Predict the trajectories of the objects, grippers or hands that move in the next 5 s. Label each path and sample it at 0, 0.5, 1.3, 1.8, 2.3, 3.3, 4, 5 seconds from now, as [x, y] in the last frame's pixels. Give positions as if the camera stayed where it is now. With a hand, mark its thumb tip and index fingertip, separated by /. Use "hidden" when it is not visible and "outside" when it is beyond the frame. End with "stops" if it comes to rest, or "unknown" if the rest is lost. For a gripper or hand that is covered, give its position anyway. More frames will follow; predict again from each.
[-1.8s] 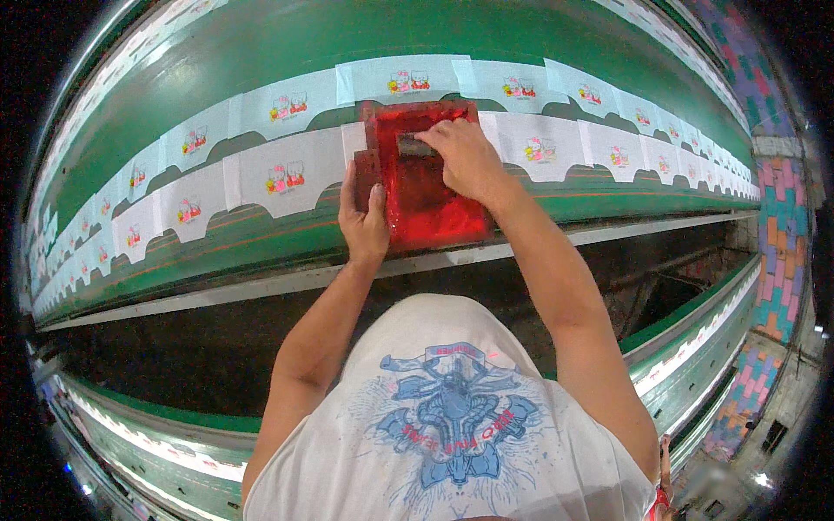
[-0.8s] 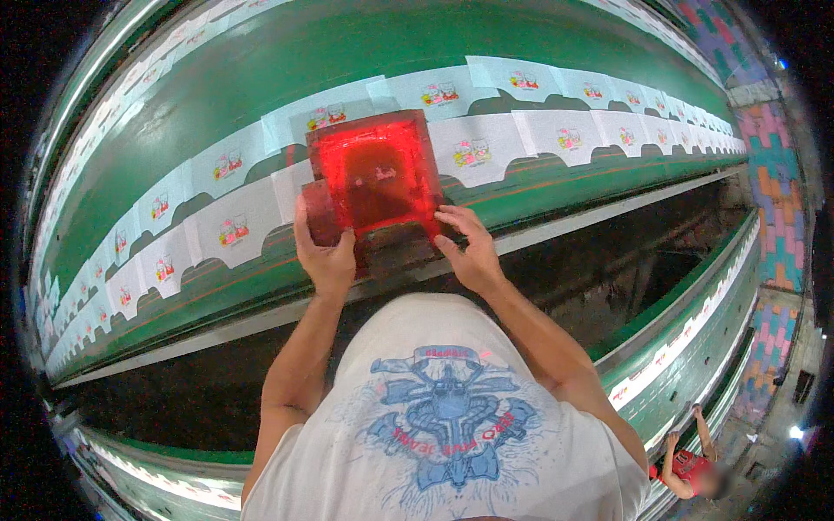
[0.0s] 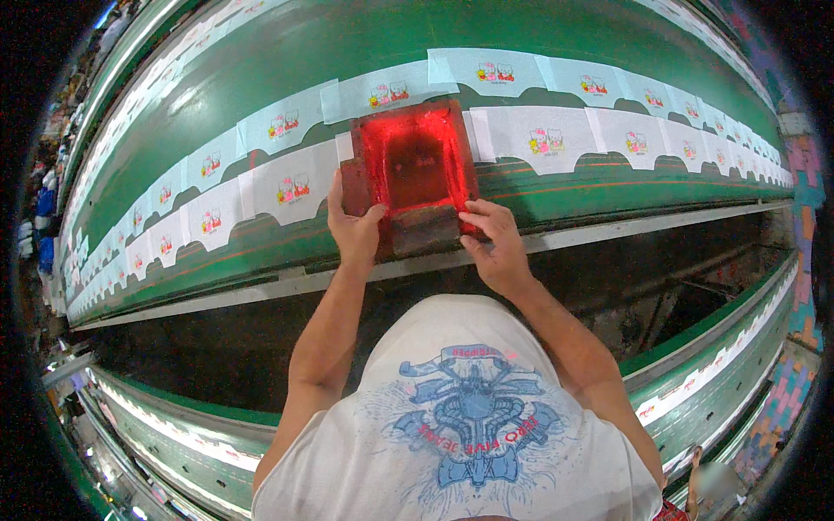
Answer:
red-inked wooden printing screen: [416, 173] [418, 174] [419, 175] [420, 173] [417, 170] [545, 157] [534, 154] [547, 157]
small dark squeegee: [425, 229] [421, 228] [412, 130] [420, 222] [426, 225] [549, 207] stops
left hand: [382, 205]/[341, 170] [384, 205]/[345, 170] [371, 191]/[350, 167] [376, 192]/[351, 168] [387, 197]/[348, 167] [505, 181]/[469, 140] [503, 181]/[469, 140] [512, 170]/[479, 143]
right hand: [462, 241]/[462, 214] [443, 242]/[423, 226] [434, 136]/[409, 122] [442, 231]/[415, 215] [451, 235]/[450, 206] [586, 220]/[589, 196] [561, 217]/[549, 201] [571, 222]/[551, 201]

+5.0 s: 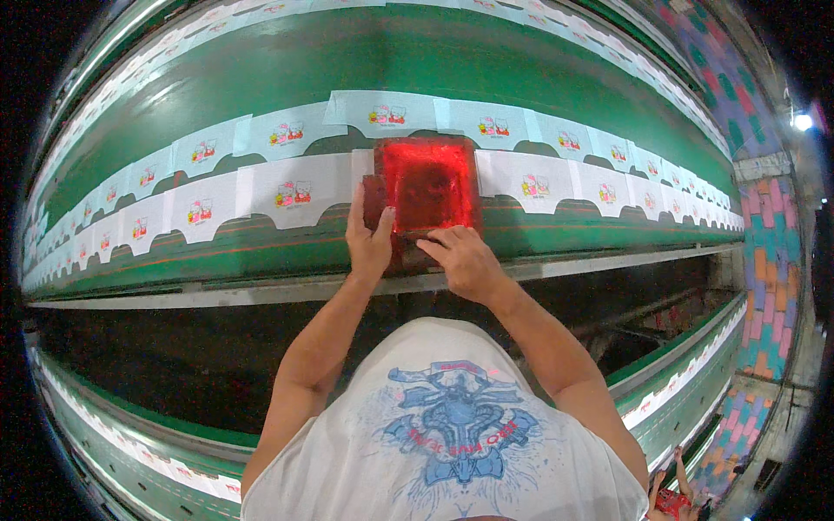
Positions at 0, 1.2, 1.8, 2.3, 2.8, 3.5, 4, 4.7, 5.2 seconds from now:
red-inked wooden printing screen: [427, 199] [526, 201] [510, 192] [518, 192] [522, 198] [523, 198] [572, 198] [601, 203] [589, 200]
small dark squeegee: [425, 247] [522, 242] [545, 242] [529, 225] [528, 172] [534, 244] [568, 242] [597, 238] [606, 239]
left hand: [389, 211]/[361, 183] [487, 220]/[459, 181] [484, 212]/[456, 173] [490, 206]/[464, 174] [484, 202]/[469, 176] [498, 211]/[470, 178] [542, 212]/[524, 177] [569, 214]/[550, 181] [573, 214]/[554, 181]
right hand: [444, 265]/[423, 243] [559, 261]/[560, 242] [555, 261]/[558, 242] [543, 231]/[532, 220] [542, 181]/[526, 166] [541, 263]/[534, 241] [590, 251]/[594, 228] [618, 252]/[623, 233] [612, 249]/[606, 236]

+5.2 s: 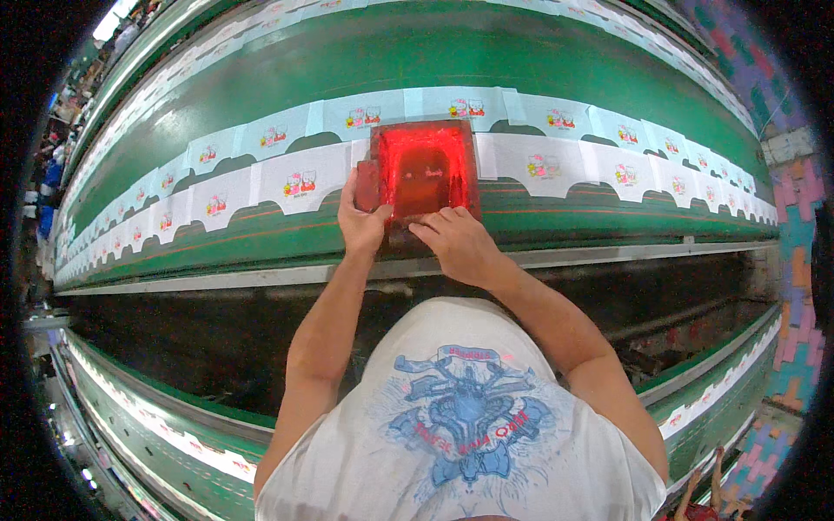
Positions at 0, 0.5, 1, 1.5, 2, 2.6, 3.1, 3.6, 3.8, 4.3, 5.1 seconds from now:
red-inked wooden printing screen: [424, 182] [429, 184] [427, 186] [427, 184] [492, 177] [540, 180] [529, 180] [536, 183] [538, 185] [540, 183] [575, 179]
small dark squeegee: [417, 233] [427, 180] [425, 182] [424, 238] [493, 229] [540, 226] [542, 227] [540, 177] [537, 147] [545, 212] [575, 225]
left hand: [389, 205]/[355, 169] [391, 198]/[361, 170] [383, 194]/[363, 171] [392, 201]/[357, 169] [454, 197]/[422, 159] [497, 199]/[465, 160] [499, 199]/[465, 161] [508, 199]/[474, 162] [507, 199]/[474, 162] [504, 186]/[480, 162] [542, 195]/[516, 155]
right hand: [436, 247]/[416, 228] [448, 184]/[431, 174] [446, 193]/[422, 177] [436, 258]/[424, 233] [527, 233]/[532, 212] [577, 237]/[580, 216] [552, 242]/[541, 222] [556, 184]/[544, 174] [550, 158]/[536, 143] [560, 223]/[542, 204] [604, 240]/[606, 218]

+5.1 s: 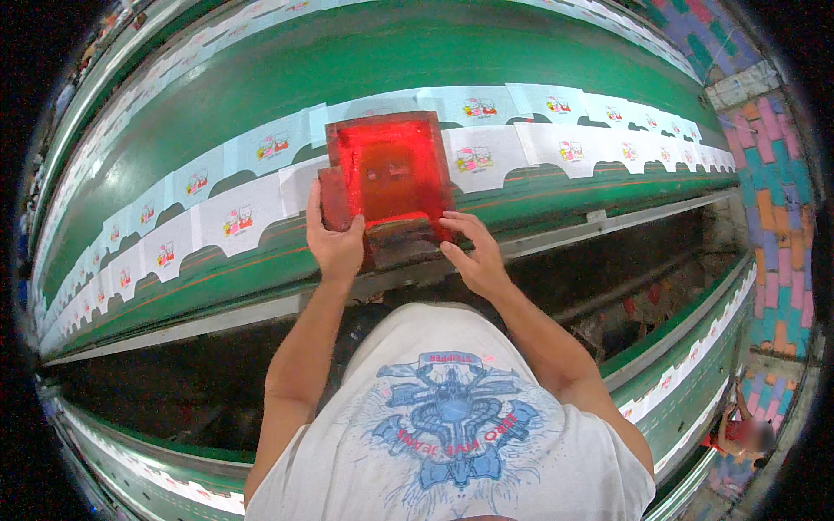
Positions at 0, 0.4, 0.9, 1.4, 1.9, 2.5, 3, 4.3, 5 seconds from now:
red-inked wooden printing screen: [391, 186] [469, 176] [464, 175] [470, 177] [473, 180] [476, 177] [486, 171] [560, 167] [565, 167]
small dark squeegee: [400, 240] [477, 225] [488, 221] [483, 199] [471, 160] [492, 222] [495, 224] [587, 203] [572, 163]
left hand: [358, 214]/[318, 181] [436, 200]/[393, 167] [435, 203]/[392, 169] [436, 196]/[399, 169] [427, 196]/[403, 171] [441, 193]/[407, 169] [455, 195]/[419, 161] [542, 186]/[509, 153] [543, 186]/[516, 152]
right hand: [442, 248]/[443, 221] [516, 237]/[517, 211] [507, 246]/[502, 220] [503, 201]/[488, 191] [491, 168]/[469, 152] [506, 245]/[490, 228] [665, 342]/[657, 334] [600, 212]/[591, 199] [591, 170]/[577, 158]

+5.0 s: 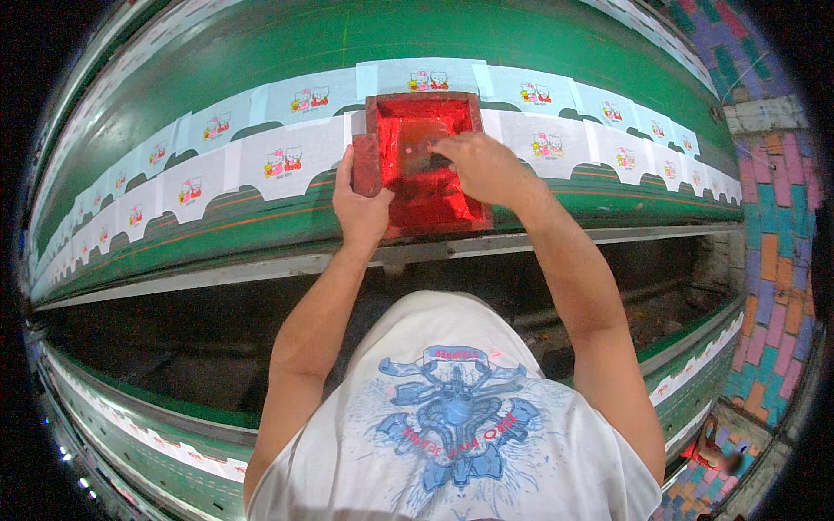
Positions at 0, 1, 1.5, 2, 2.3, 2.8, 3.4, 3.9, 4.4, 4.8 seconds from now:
red-inked wooden printing screen: [425, 163] [426, 162] [463, 156] [543, 162] [544, 163] [536, 163] [543, 163] [543, 162] [557, 162] [609, 167]
small dark squeegee: [427, 159] [428, 214] [467, 212] [546, 210] [555, 210] [553, 209] [543, 128] [552, 200] [558, 210] [609, 208]
left hand: [386, 187]/[349, 146] [392, 182]/[350, 146] [419, 180]/[380, 137] [507, 181]/[472, 139] [504, 182]/[468, 141] [505, 181]/[473, 138] [514, 179]/[483, 139] [512, 172]/[480, 142] [517, 178]/[488, 135] [579, 178]/[561, 139]
right hand: [457, 169]/[438, 152] [449, 228]/[427, 205] [506, 222]/[510, 197] [576, 226]/[581, 203] [573, 230]/[579, 208] [567, 219]/[555, 203] [558, 139]/[543, 120] [562, 213]/[550, 192] [582, 220]/[590, 197] [626, 222]/[632, 202]

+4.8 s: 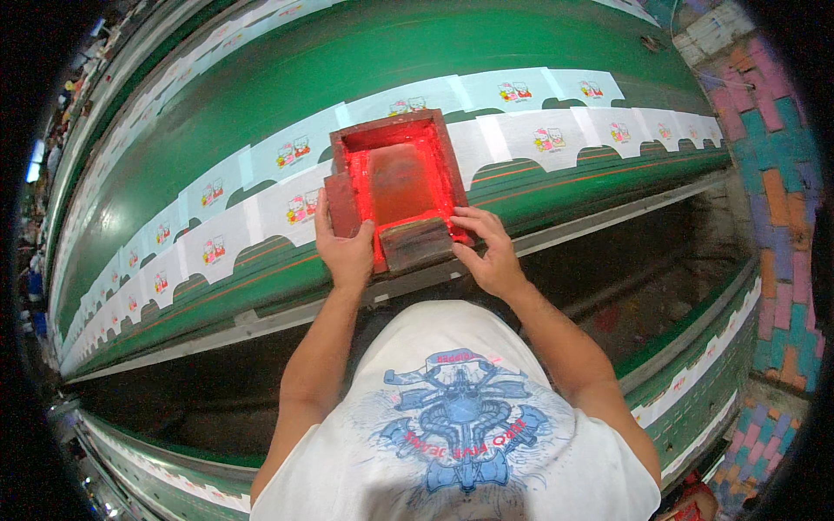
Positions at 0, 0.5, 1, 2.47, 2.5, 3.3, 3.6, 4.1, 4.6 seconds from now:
red-inked wooden printing screen: [400, 189] [435, 182] [436, 182] [441, 185] [441, 184] [534, 157] [550, 155] [534, 159] [540, 158]
small dark squeegee: [416, 242] [449, 235] [453, 232] [455, 237] [455, 236] [551, 206] [564, 201] [577, 198] [560, 177]
left hand: [366, 220]/[322, 189] [397, 215]/[351, 185] [405, 210]/[359, 182] [411, 210]/[368, 184] [411, 210]/[367, 183] [501, 182]/[460, 150] [517, 181]/[478, 147] [514, 186]/[472, 152] [518, 179]/[476, 151]
right hand: [453, 250]/[452, 220] [489, 246]/[487, 217] [470, 248]/[451, 229] [479, 243]/[452, 228] [478, 246]/[452, 230] [579, 210]/[578, 185] [596, 206]/[594, 184] [590, 219]/[587, 195] [576, 176]/[565, 171]

